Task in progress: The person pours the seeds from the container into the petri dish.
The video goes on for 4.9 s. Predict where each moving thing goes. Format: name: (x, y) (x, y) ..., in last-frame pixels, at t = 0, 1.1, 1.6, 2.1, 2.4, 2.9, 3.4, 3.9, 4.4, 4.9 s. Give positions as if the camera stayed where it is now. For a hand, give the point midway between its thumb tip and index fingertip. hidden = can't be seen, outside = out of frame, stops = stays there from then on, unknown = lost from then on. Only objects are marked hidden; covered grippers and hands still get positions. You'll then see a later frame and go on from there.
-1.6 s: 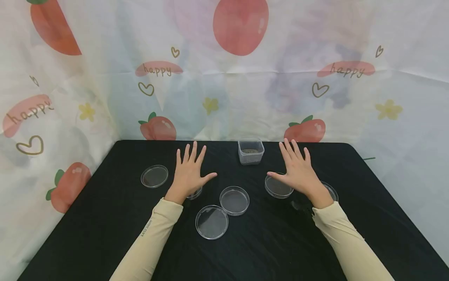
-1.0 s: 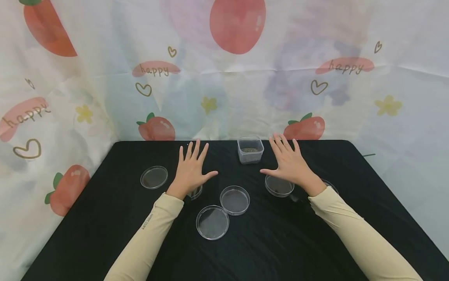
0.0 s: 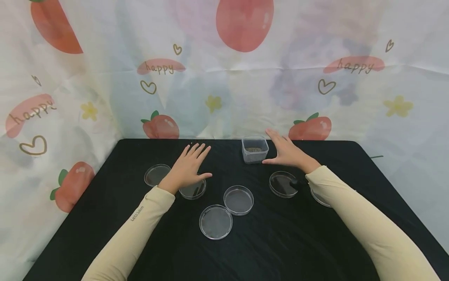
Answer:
clear square plastic seed container: (255, 150) (255, 150) (255, 150) (255, 150) (255, 150) (256, 150) (256, 150) (253, 149) (247, 144) (234, 145)
left hand: (219, 160) (200, 178) (198, 181) (198, 184) stops
right hand: (271, 146) (264, 144) (264, 144) (264, 145) (264, 146) (267, 148) (265, 151) (264, 149) (259, 144) (246, 146)

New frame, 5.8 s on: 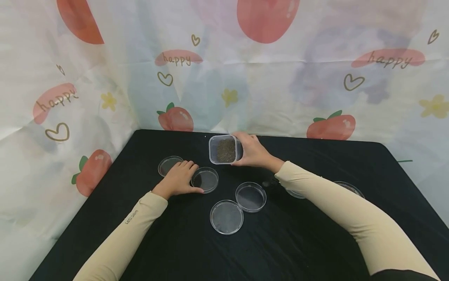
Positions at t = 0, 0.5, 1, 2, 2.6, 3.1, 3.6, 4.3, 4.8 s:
clear square plastic seed container: (224, 150) (218, 153) (215, 153) (211, 154) stops
right hand: (239, 149) (232, 152) (229, 150) (226, 151) stops

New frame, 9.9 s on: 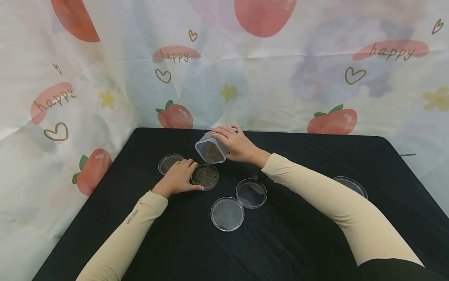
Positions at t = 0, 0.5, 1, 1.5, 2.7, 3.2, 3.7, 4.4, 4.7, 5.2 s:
clear square plastic seed container: (212, 148) (215, 151) (213, 153) (208, 153) (241, 141) (249, 140) (253, 141) stops
right hand: (225, 144) (230, 147) (228, 149) (223, 148) (253, 140) (263, 139) (267, 138) (238, 136) (219, 159) (215, 172)

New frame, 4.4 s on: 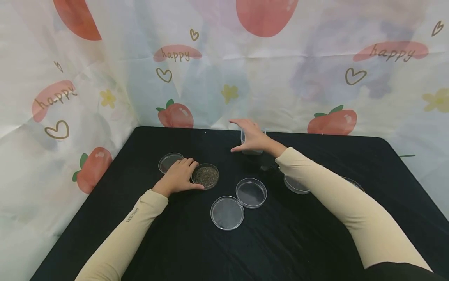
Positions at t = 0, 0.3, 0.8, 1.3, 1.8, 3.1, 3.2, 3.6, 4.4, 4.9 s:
clear round petri dish lid: (171, 163) (171, 163) (171, 163) (171, 163) (171, 163) (173, 164) (174, 164) (178, 164) (184, 161) (182, 162)
left hand: (209, 176) (209, 175) (209, 176) (209, 175) (189, 162) (178, 166) (179, 165) (184, 165) (189, 162) (189, 162)
right hand: (238, 136) (219, 158) (215, 171) (215, 174) (215, 174) (217, 174) (217, 174) stops

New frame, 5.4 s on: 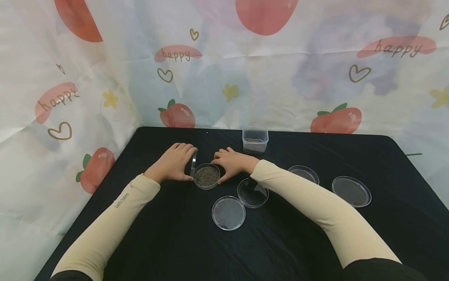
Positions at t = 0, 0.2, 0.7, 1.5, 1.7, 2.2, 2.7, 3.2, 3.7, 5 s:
clear round petri dish lid: (194, 164) (198, 166) (205, 171) (207, 175) stops
clear round petri dish lid: (229, 213) (229, 213) (229, 213) (229, 213) (229, 213) (229, 213) (229, 213) (229, 213) (229, 213) (223, 206)
left hand: (203, 164) (209, 166) (217, 171) (221, 175) (221, 174) (213, 175) (214, 175) (230, 197) (234, 211) (228, 204)
right hand: (223, 173) (223, 173) (225, 172) (231, 168) (237, 166) (254, 171) (265, 182) (267, 191) stops

